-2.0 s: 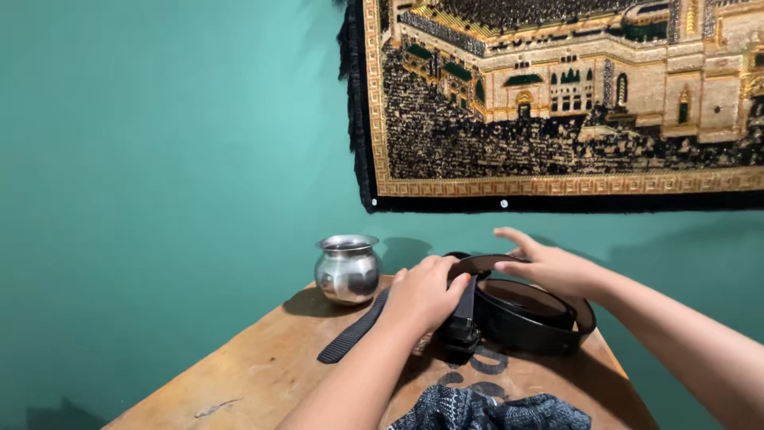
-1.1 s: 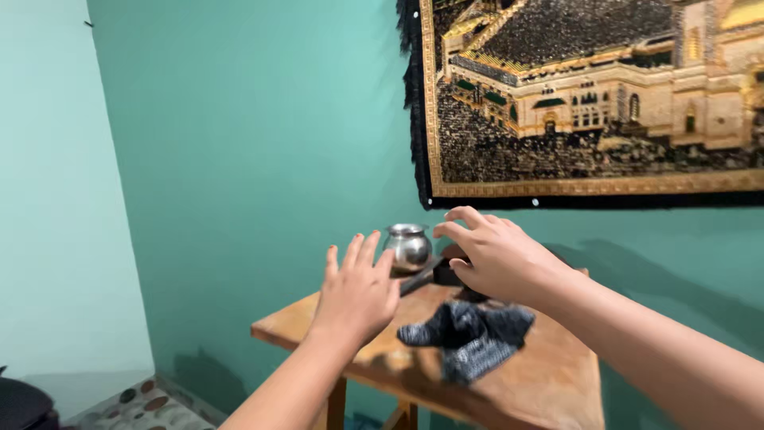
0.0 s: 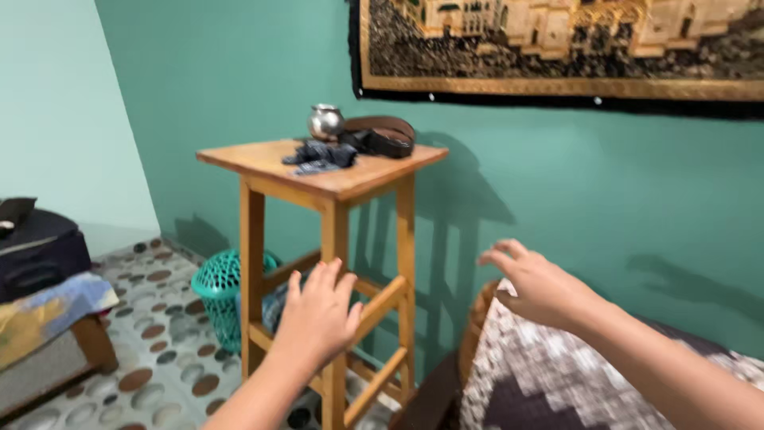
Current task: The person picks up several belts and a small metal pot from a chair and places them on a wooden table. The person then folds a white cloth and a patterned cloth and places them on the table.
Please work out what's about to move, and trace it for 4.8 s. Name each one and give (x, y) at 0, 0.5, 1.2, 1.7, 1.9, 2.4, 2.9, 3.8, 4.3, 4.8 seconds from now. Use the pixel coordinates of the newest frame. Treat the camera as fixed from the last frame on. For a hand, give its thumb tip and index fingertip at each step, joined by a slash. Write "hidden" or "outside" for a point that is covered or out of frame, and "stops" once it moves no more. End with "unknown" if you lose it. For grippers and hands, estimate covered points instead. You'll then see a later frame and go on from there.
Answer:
black and brown leather belt with metal buckle: hidden outside outside outside outside outside outside (315, 391) outside outside
left hand: (358, 307)/(348, 273) outside/(424, 425) outside outside outside outside outside outside/(195, 398) outside outside
right hand: (499, 296)/(480, 261) outside/(521, 424) outside outside outside outside (511, 390)/(510, 387) (351, 402)/(358, 377) outside/(219, 429) (128, 417)/(163, 418)

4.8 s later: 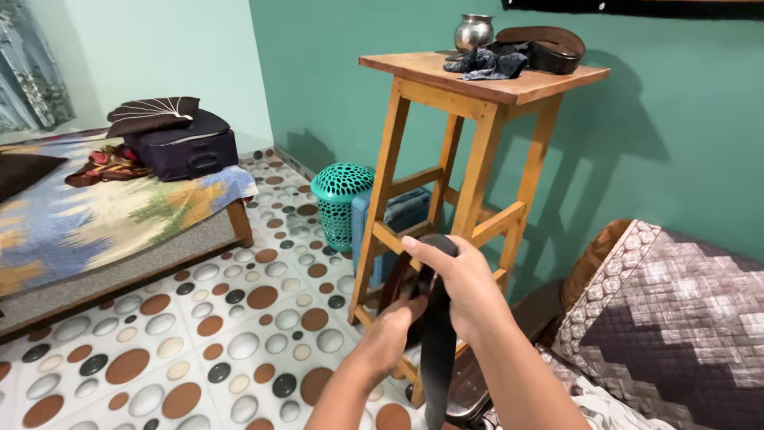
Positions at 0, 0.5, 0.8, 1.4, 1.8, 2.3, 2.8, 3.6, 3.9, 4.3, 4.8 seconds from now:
black and brown leather belt with metal buckle: (427, 299) (350, 296) (335, 287) (348, 306) (358, 289) (341, 304) (361, 277) (351, 268) (350, 233) (353, 230) (363, 238)
left hand: (417, 298)/(430, 300) (328, 239)/(337, 263) (278, 237)/(280, 263) (329, 272)/(335, 299) (371, 278)/(361, 310) (380, 277)/(370, 320) (391, 257)/(373, 294) (354, 302)/(340, 322) (361, 269)/(366, 279) (367, 224)/(384, 231) (309, 178)/(377, 198)
right hand: (410, 238)/(416, 250) (379, 338)/(366, 275) (342, 376)/(347, 345) (373, 250)/(365, 242) (400, 238)/(407, 219) (364, 309)/(344, 305) (293, 399)/(286, 392) (376, 229)/(377, 217) (369, 198)/(365, 184) (359, 184)/(365, 156) (372, 238)/(362, 186)

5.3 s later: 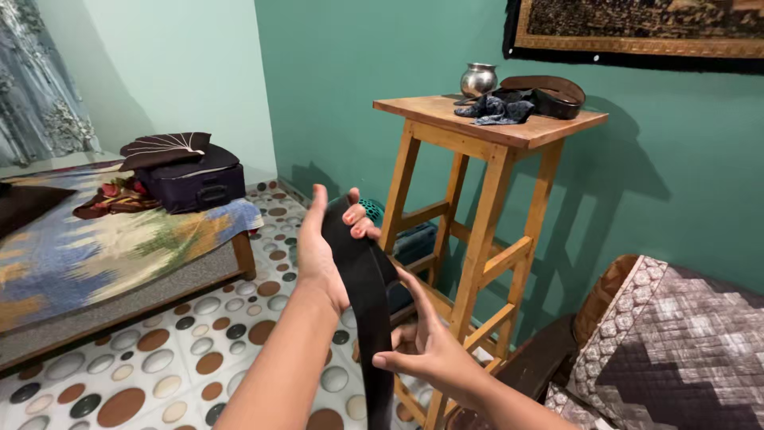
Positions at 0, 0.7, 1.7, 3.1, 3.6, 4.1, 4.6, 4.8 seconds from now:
black and brown leather belt with metal buckle: (361, 269) (398, 348) (407, 228) (556, 104) (488, 132) (491, 134) (478, 113) (477, 112)
dark blue patterned cloth: (493, 110) (493, 110) (493, 110) (496, 123) (436, 116) (415, 110) stops
left hand: (319, 187)/(351, 199) (434, 322)/(426, 359) (376, 168)/(378, 176) (489, 129)/(495, 103) (425, 111)/(431, 103) (458, 120)/(464, 98) stops
right hand: (378, 354)/(401, 268) (468, 296)/(452, 278) (431, 196)/(402, 236) (584, 86)/(583, 97) (507, 117)/(505, 123) (498, 104)/(508, 113) (483, 118)/(483, 101) (485, 120)/(488, 100)

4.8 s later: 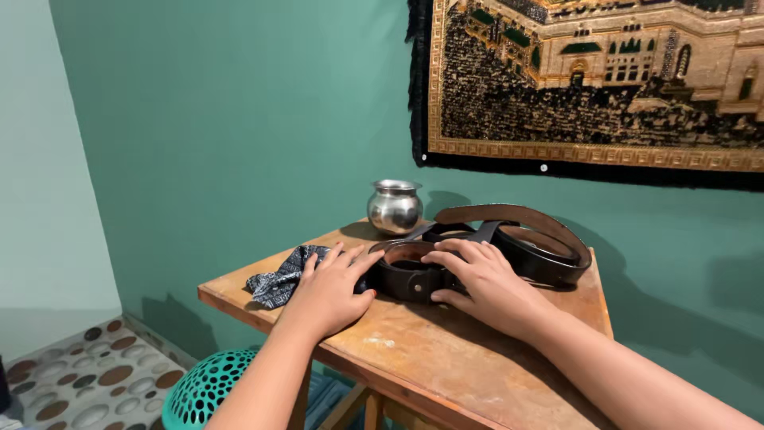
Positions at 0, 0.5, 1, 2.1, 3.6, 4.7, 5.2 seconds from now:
black and brown leather belt with metal buckle: (412, 272) (429, 267) stops
left hand: (371, 294)/(378, 250) (343, 269)/(351, 236) (354, 380)/(333, 322) outside outside outside outside
right hand: (435, 299)/(429, 257) (439, 280)/(437, 241) (524, 396)/(511, 329) outside outside outside outside

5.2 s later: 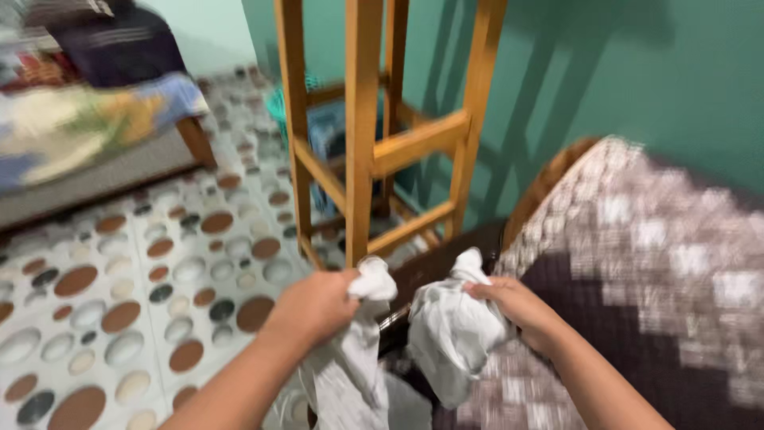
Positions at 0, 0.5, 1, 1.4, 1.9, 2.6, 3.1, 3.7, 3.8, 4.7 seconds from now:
white sleeveless undershirt: (352, 358) (273, 318) outside outside outside outside (19, 139) (117, 127) (115, 130) (165, 92)
white cloth garment: (454, 328) (452, 279) (71, 246) (14, 118) outside outside (38, 102) outside outside (244, 99)
left hand: (352, 296)/(359, 275) (313, 248)/(318, 233) outside/(39, 46) outside outside (9, 146)/outside outside (131, 94)/(135, 76) (130, 82)/(145, 89) (198, 15)/(208, 13)
right hand: (463, 285)/(459, 301) (430, 228)/(420, 240) (97, 108)/(139, 157) (128, 19)/(167, 26) outside outside (68, 91)/(108, 83) outside outside (288, 113)/(309, 111)

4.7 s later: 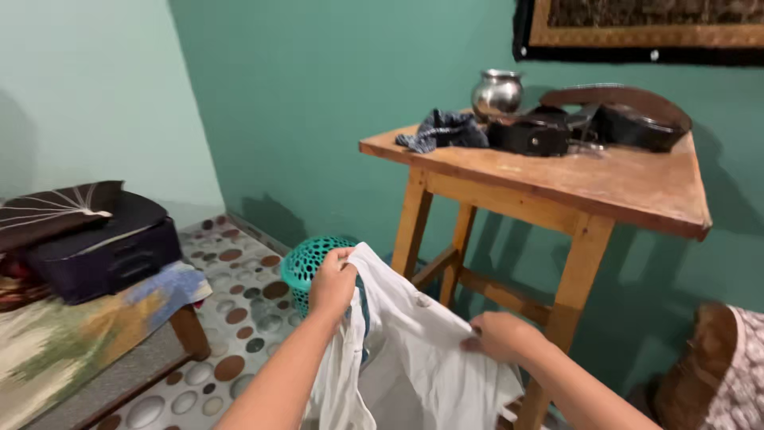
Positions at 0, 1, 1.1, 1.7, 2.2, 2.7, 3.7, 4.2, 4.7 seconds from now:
white sleeveless undershirt: (340, 364) (383, 380) (385, 381) (428, 343) (441, 332) (435, 339) (437, 393) stops
white cloth garment: (436, 352) (449, 395) (446, 402) hidden hidden hidden hidden hidden hidden
left hand: (352, 259)/(351, 251) (398, 293)/(400, 287) (404, 294)/(408, 288) (405, 334)/(402, 320) (308, 313)/(314, 316) (347, 246)/(353, 259) (413, 310)/(419, 286) (474, 329)/(486, 318) (593, 387)/(603, 374)
right hand: (461, 346)/(470, 333) (459, 353)/(462, 345) (438, 351)/(436, 342) (431, 269)/(421, 261) (449, 263)/(451, 252) (496, 307)/(501, 320) (462, 286)/(469, 271) (571, 379)/(552, 361) outside

